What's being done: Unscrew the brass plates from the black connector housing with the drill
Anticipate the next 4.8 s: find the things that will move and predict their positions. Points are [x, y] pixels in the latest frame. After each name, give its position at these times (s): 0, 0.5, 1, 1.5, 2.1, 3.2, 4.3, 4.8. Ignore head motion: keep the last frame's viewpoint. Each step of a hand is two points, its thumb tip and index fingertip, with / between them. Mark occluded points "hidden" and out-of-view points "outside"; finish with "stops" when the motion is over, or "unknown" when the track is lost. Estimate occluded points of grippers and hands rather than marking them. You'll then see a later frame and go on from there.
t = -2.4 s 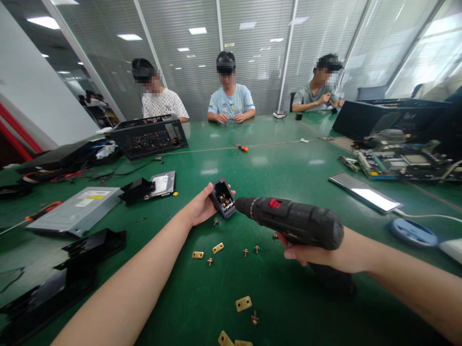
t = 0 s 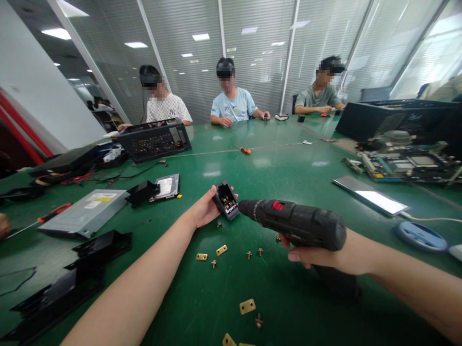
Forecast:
right hand: [288, 259]/[269, 227] [287, 258]/[280, 242] stops

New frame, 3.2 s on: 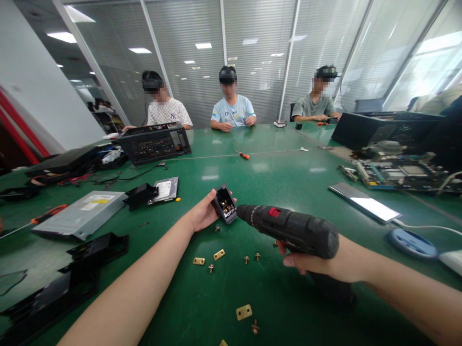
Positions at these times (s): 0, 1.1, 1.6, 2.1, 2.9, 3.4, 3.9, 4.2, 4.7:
right hand: [284, 265]/[276, 244] [283, 263]/[279, 249] [284, 263]/[278, 247] [285, 263]/[268, 215] [284, 265]/[266, 217] unknown

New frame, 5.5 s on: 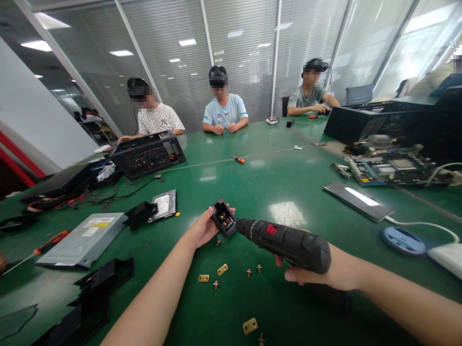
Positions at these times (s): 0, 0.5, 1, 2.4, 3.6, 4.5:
black and red cordless drill: [291, 247] [290, 249] [288, 247] [282, 248] [284, 256] [287, 245]
right hand: [286, 283]/[264, 229] [284, 284]/[265, 230] [280, 277]/[261, 246] [273, 278]/[260, 245] [275, 295]/[254, 229] [278, 283]/[256, 242]

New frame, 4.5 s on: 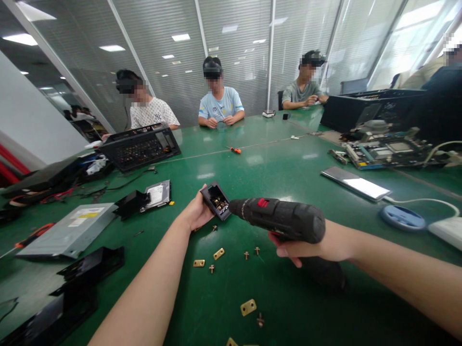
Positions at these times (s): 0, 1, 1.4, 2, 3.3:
black and red cordless drill: [284, 221] [280, 226] [280, 230] [278, 232] [280, 228]
right hand: [276, 259]/[252, 221] [274, 268]/[251, 222] [273, 274]/[249, 219] [273, 278]/[248, 216] [281, 281]/[258, 245]

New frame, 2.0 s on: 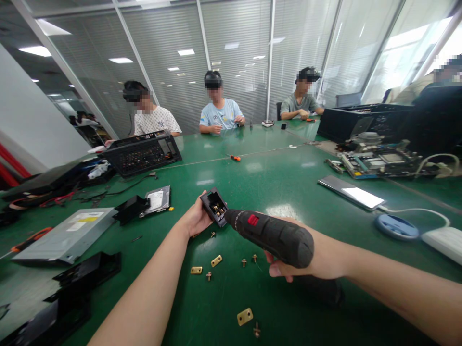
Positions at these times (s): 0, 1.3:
right hand: [269, 285]/[246, 223] [277, 288]/[256, 253]

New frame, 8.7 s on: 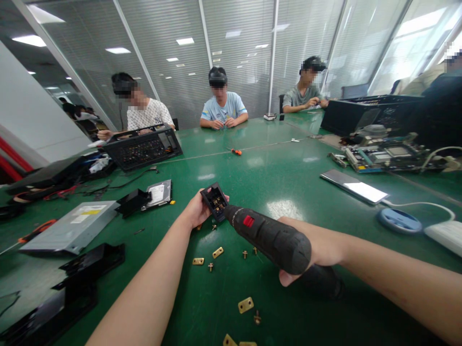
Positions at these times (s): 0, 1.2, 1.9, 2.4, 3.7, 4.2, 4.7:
black and red cordless drill: [271, 241] [276, 231] [279, 226] hidden [280, 226] [280, 226] hidden
right hand: [291, 304]/[279, 265] [289, 290]/[270, 259] [291, 280]/[263, 248] unknown

